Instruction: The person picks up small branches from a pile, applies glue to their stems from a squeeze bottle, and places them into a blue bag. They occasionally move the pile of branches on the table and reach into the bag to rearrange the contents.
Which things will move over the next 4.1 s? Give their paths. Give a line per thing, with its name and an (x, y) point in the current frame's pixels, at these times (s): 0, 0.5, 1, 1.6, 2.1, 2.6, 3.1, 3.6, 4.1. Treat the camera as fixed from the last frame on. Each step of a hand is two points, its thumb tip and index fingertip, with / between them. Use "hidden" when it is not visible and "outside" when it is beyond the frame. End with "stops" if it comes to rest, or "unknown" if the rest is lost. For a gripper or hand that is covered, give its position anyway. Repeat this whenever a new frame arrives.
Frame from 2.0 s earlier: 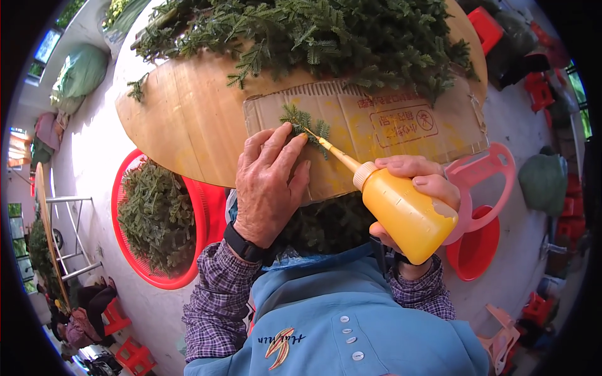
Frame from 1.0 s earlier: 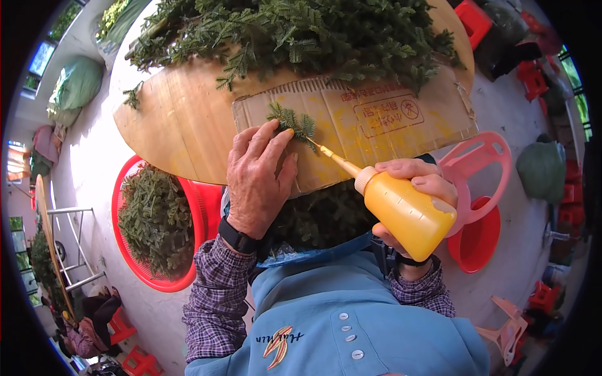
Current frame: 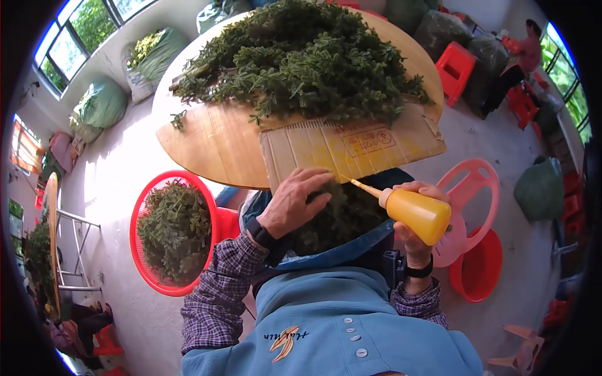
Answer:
yellow glue squeeze bottle: (415, 213) (419, 199) (423, 188) (410, 198) (412, 174) (371, 165) (371, 166) (362, 166) (372, 169)
small green fir sprig: hidden (259, 119) (294, 160) (298, 162) (308, 153) (306, 157) (306, 157) (309, 155) hidden
left hand: (321, 191)/(325, 170) (256, 125)/(253, 110) (276, 159)/(283, 146) (298, 191)/(297, 168) (301, 178)/(305, 156) (302, 182)/(302, 155) stops
right hand: (390, 229)/(422, 189) (392, 217)/(423, 180) (399, 210)/(431, 168) (382, 215)/(411, 176) (386, 201)/(418, 156) (346, 189)/(373, 145) (345, 188)/(374, 144) (338, 190)/(363, 146) (346, 192)/(372, 148)

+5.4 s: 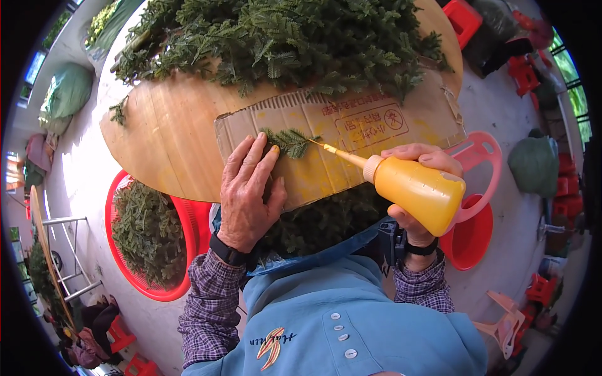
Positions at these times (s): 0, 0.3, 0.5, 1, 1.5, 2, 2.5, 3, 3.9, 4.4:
yellow glue squeeze bottle: (417, 193) (423, 190) (425, 191) (477, 194) (463, 190) (450, 160) (456, 164) (404, 146) (418, 150) (422, 150)
small green fir sprig: hidden hidden hidden hidden (337, 88) (336, 93) (336, 93) (297, 98) (277, 121) (255, 161)
right hand: (378, 218)/(425, 159) (389, 216)/(431, 156) (390, 217)/(437, 157) (454, 208)/(487, 170) (441, 208)/(474, 164) (428, 174)/(463, 136) (417, 168)/(464, 131) (372, 161)/(416, 113) (417, 162)/(418, 122) (419, 162)/(419, 120)

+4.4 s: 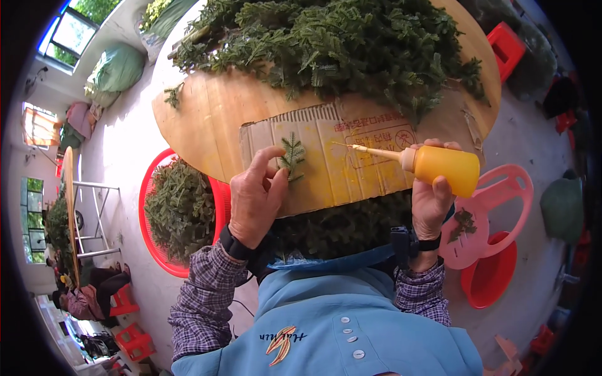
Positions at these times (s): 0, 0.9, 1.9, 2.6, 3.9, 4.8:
yellow glue squeeze bottle: (444, 168) (443, 169) (369, 243) (367, 242) (379, 281) (431, 263)
small green fir sprig: (292, 157) (315, 157) (316, 158) (318, 156) (319, 160) (301, 156)
left hand: (285, 173)/(282, 158) (314, 182)/(309, 151) (323, 181)/(306, 139) (323, 181)/(308, 141) (311, 173)/(307, 143) (289, 158)/(293, 134)
right hand: (440, 179)/(445, 140) (438, 181)/(446, 142) (330, 257)/(385, 219) (328, 253)/(381, 221) (339, 283)/(391, 263) (393, 280)/(448, 240)

